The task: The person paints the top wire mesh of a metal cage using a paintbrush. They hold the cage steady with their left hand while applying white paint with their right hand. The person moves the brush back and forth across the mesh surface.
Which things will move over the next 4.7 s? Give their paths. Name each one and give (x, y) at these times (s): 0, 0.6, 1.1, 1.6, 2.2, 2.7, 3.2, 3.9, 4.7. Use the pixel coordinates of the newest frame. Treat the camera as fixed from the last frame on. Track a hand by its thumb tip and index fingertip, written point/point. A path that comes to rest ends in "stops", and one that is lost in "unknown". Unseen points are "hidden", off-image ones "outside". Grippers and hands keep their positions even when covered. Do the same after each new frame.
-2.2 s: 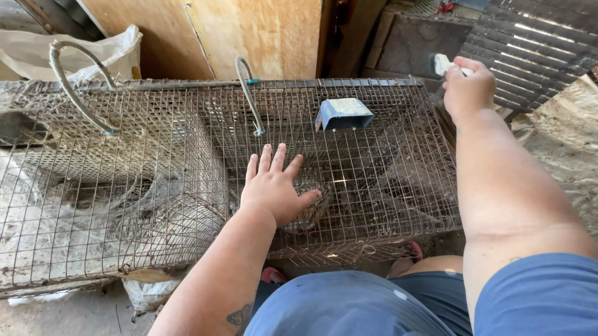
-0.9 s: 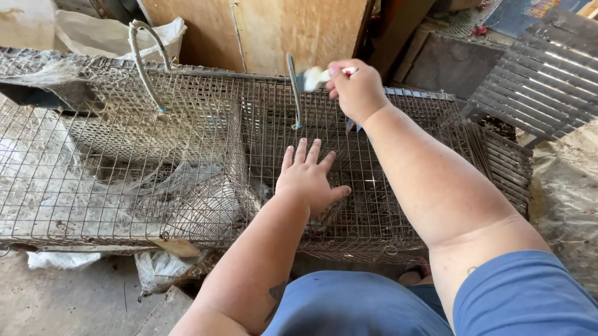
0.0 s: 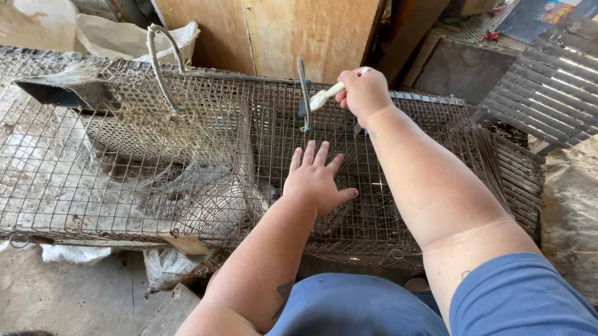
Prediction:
white-handled paintbrush: (329, 93) (351, 88) (340, 85) (340, 86) (339, 86) (332, 97) (378, 71) (453, 111) (414, 170)
left hand: (359, 191)/(340, 157) (358, 191)/(339, 156) (358, 191)/(339, 156) (358, 190)/(339, 155) (358, 190)/(339, 156) (358, 190)/(339, 156) (357, 188)/(340, 152) (360, 189)/(340, 156) (389, 215)/(360, 170)
right hand: (341, 74)/(339, 80) (369, 74)/(364, 78) (355, 74)/(348, 81) (355, 72)/(346, 92) (357, 73)/(350, 82) (353, 77)/(344, 86) (378, 73)/(374, 91) (449, 132)/(446, 129) (405, 198)/(405, 184)

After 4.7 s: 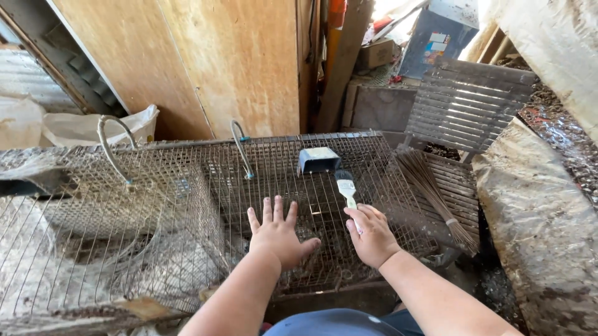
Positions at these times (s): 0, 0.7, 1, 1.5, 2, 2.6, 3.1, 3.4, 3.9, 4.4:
white-handled paintbrush: (349, 197) (351, 198) (350, 199) (350, 198) (381, 184) (358, 169) (387, 174) (359, 188) (382, 200) (377, 198)
right hand: (348, 223)/(345, 210) (350, 227)/(348, 213) (349, 227)/(346, 214) (351, 225)/(352, 204) (392, 187)/(392, 183) (361, 167)/(361, 168) (382, 159)/(390, 162) (363, 180)/(359, 183) (389, 189)/(384, 194) (392, 183)/(385, 188)

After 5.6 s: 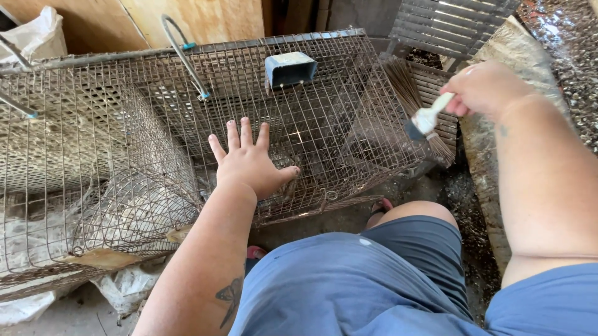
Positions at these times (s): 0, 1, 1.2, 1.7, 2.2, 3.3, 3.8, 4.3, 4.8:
white-handled paintbrush: (434, 111) (437, 100) (438, 119) (297, 114) (353, 87) (361, 40) (236, 33) (243, 37) (250, 40)
right hand: (447, 91)/(440, 101) (455, 79)/(446, 90) (450, 92)/(449, 111) (300, 103)/(296, 108) (344, 89)/(343, 95) (366, 18)/(368, 29) (241, 8)/(242, 14) (342, 18)/(347, 28) (260, 21)/(261, 34)

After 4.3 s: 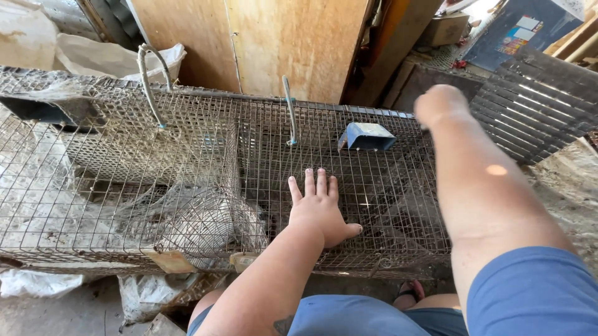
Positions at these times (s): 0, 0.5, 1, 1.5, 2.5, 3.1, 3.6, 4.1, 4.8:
white-handled paintbrush: (340, 104) (344, 108) (356, 105) (415, 127) (413, 115) (425, 129) (442, 144) (425, 158) (437, 168)
right hand: (427, 108)/(428, 116) (357, 96)/(355, 106) (360, 99)/(355, 102) (419, 121)/(421, 124) (430, 107)/(426, 112) (442, 118)/(436, 127) (455, 134)/(447, 145) (427, 152)/(424, 154) (448, 165)/(442, 164)

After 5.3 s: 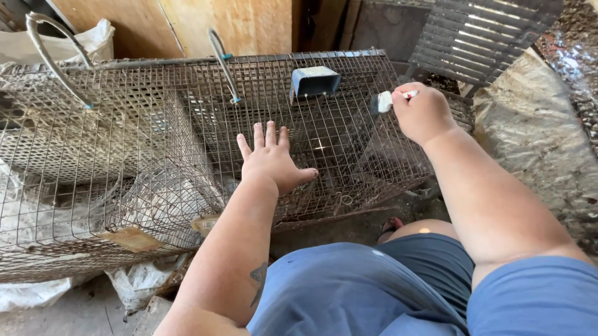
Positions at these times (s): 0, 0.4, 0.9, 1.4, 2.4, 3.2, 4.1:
white-handled paintbrush: (389, 100) (386, 111) (365, 100) (315, 107) (224, 108) (324, 49) (344, 52)
left hand: (322, 170)/(284, 130) (321, 170)/(284, 131) (317, 172)/(284, 131) (319, 171)/(285, 130) (315, 170)/(282, 142) (316, 172)/(283, 127) (318, 169)/(283, 131)
right hand: (395, 97)/(395, 95) (395, 110)/(391, 107) (372, 104)/(369, 96) (324, 107)/(321, 102) (229, 109)/(225, 103) (328, 29)/(333, 40) (350, 39)/(353, 45)

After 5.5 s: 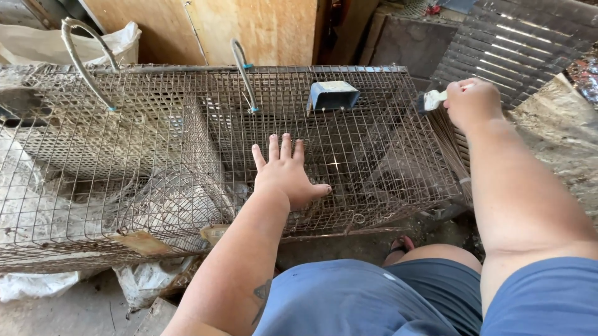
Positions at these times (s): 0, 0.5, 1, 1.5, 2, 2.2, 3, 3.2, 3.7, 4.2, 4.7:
white-handled paintbrush: (439, 97) (379, 101) (354, 109) (296, 108) (278, 94) (286, 67) (297, 50) (308, 58) (279, 69) (279, 75) (271, 80)
right hand: (457, 93)/(444, 100) (386, 92)/(385, 94) (364, 99)/(360, 102) (300, 101)/(296, 100) (283, 77)/(284, 80) (290, 54)/(292, 58) (308, 33)/(302, 45) (317, 36)/(314, 49) (283, 63)/(284, 62) (282, 72)/(284, 70) (275, 75)/(274, 71)

